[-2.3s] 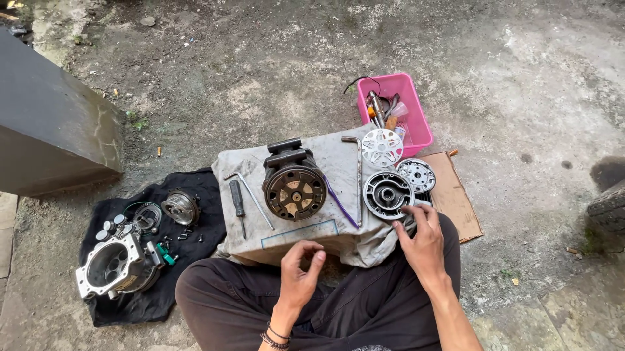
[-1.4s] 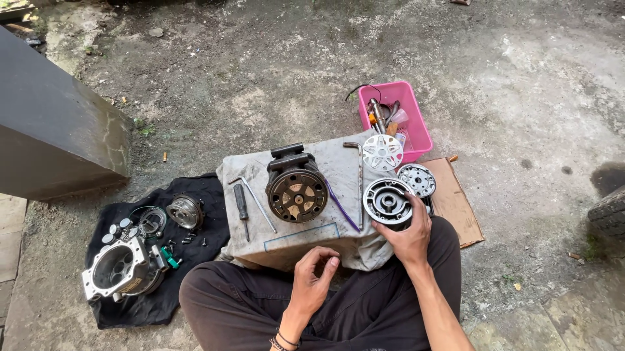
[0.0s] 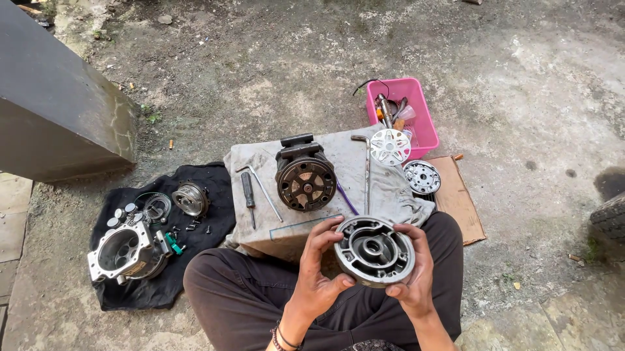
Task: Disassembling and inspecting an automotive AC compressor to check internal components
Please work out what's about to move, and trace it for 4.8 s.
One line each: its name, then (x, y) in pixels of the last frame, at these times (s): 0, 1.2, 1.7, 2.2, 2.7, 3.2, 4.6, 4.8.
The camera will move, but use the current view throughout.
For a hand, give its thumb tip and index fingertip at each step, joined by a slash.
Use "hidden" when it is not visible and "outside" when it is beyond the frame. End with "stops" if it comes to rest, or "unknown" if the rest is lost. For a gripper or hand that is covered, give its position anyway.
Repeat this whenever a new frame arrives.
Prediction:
round metal compressor end cover: (373, 251) (334, 241) (347, 278) (348, 279) (349, 276) (340, 249) (346, 265) (348, 266)
left hand: (358, 281)/(344, 235) (310, 254)/(314, 234) (311, 283)/(314, 279) (315, 281)/(312, 280) (322, 284)/(311, 273) (328, 269)/(319, 248) (322, 291)/(324, 286) (321, 289)/(326, 288)
right hand: (387, 288)/(397, 226) (359, 261)/(356, 235) (363, 269)/(369, 252) (366, 269)/(371, 253) (367, 268)/(368, 246) (360, 269)/(362, 249) (359, 265)/(366, 245) (360, 265)/(369, 247)

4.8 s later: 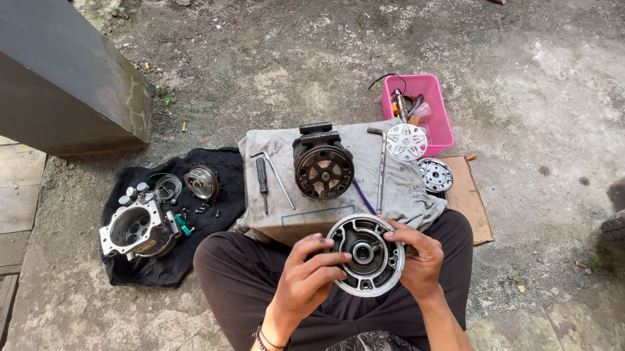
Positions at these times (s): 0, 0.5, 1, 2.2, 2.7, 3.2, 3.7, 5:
round metal compressor end cover: (364, 255) (367, 255) (367, 255) (356, 258) (345, 224) (328, 184) (325, 178) (326, 177)
left hand: (337, 276)/(343, 275) (340, 269)/(334, 249) (341, 268)/(335, 254) (337, 273)/(325, 253) (324, 245)/(318, 229) (311, 195)/(307, 190) (307, 182)/(297, 173) (310, 182)/(296, 173)
right hand: (375, 255)/(386, 237) (378, 247)/(388, 234) (378, 248)/(388, 234) (377, 266)/(386, 251) (363, 240)/(368, 213) (343, 190)/(350, 181) (341, 182)/(355, 171) (342, 179)/(356, 167)

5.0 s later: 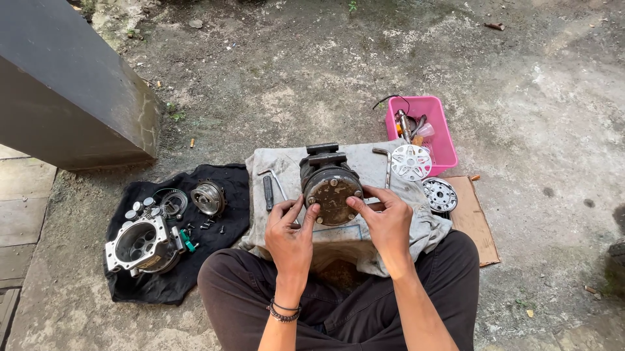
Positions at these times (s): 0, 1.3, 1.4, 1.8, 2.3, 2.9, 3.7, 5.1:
long L-shaped socket wrench: (388, 175) (388, 175) (388, 175) (388, 175) (388, 175) (388, 175) (388, 187) (378, 218)
left hand: (318, 204)/(304, 194) (315, 205)/(298, 192) (314, 206)/(298, 193) (313, 206)/(296, 192) (314, 211)/(301, 198) (326, 221)/(308, 202) (341, 203)/(296, 168) (346, 197)/(326, 158)
right hand: (348, 200)/(362, 188) (346, 203)/(362, 190) (347, 203)/(362, 190) (345, 203)/(359, 192) (349, 206)/(356, 198) (342, 215)/(355, 184) (376, 200)/(390, 205) (378, 240)/(375, 236)

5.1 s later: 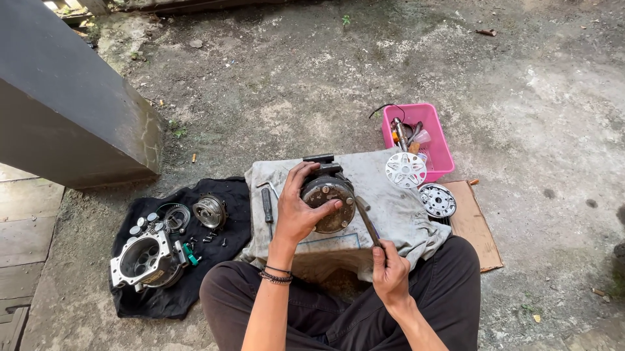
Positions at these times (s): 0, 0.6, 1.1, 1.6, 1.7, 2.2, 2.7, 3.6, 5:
long L-shaped socket wrench: (368, 224) (370, 228) (360, 220) (342, 216) (341, 216) (341, 216) (326, 232) (333, 253) (376, 201)
left hand: (341, 205)/(320, 169) (342, 202)/(320, 164) (303, 181)/(316, 163) (302, 179)/(316, 167) (303, 180)/(316, 167) (302, 179)/(316, 166) (304, 178)/(318, 169) (304, 177)/(318, 169) (332, 223)/(314, 181)
right hand: (375, 248)/(373, 244) (375, 253)/(374, 251) (365, 250)/(364, 247) (352, 242)/(352, 240) (351, 241)/(351, 239) (351, 245)/(350, 242) (337, 254)/(337, 250) (344, 275)/(345, 270) (379, 215)/(386, 203)

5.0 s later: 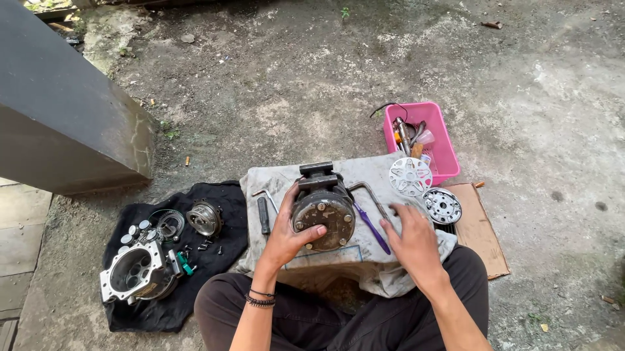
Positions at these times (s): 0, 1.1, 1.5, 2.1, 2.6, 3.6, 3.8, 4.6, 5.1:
round metal compressor end cover: (323, 222) (335, 278) (335, 286) (334, 289) (331, 266) (325, 225) (326, 228) hidden hidden
compressor body with shaft: (320, 190) (328, 242) (329, 251) (329, 252) (325, 228) (321, 188) (321, 191) (323, 193) (326, 202)
long L-shaped socket wrench: (379, 206) (400, 241) stops
left hand: (332, 235)/(312, 187) (330, 291)/(312, 223) (329, 293)/(313, 232) (320, 293)/(310, 237) (319, 273)/(303, 225) (310, 218)/(304, 201) (313, 222)/(307, 206) (313, 221)/(303, 210) (310, 229)/(302, 223)
right hand: (382, 222)/(389, 208) (339, 287)/(342, 226) (340, 293)/(345, 233) (356, 292)/(347, 225) (354, 278)/(343, 203) (340, 225)/(339, 196) (340, 223)/(339, 205) (345, 215)/(339, 212) (352, 218)/(348, 214)

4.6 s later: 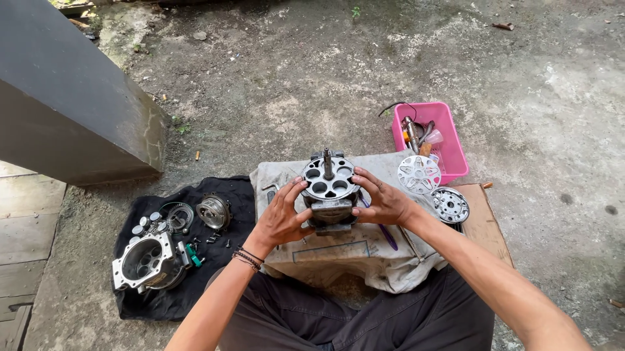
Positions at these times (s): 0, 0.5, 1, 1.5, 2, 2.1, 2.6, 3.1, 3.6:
compressor body with shaft: (330, 191) (333, 201) (331, 203) (333, 206) (335, 208) (335, 208) (329, 202) (331, 200) (340, 197)
left hand: (319, 219)/(309, 208) (315, 227)/(308, 221) (314, 247)/(308, 226) (302, 193)/(287, 193) (321, 196)/(319, 175) (322, 195)/(320, 174) (315, 190)/(309, 174) (316, 189)/(309, 175) (326, 185)/(313, 176)
right hand: (352, 214)/(345, 211) (359, 218)/(355, 213) (366, 222)/(352, 208) (373, 213)/(354, 185) (385, 239)/(383, 237) (410, 246)/(408, 246) (390, 225)/(398, 233) (377, 231)/(386, 226) (385, 230)/(393, 225)

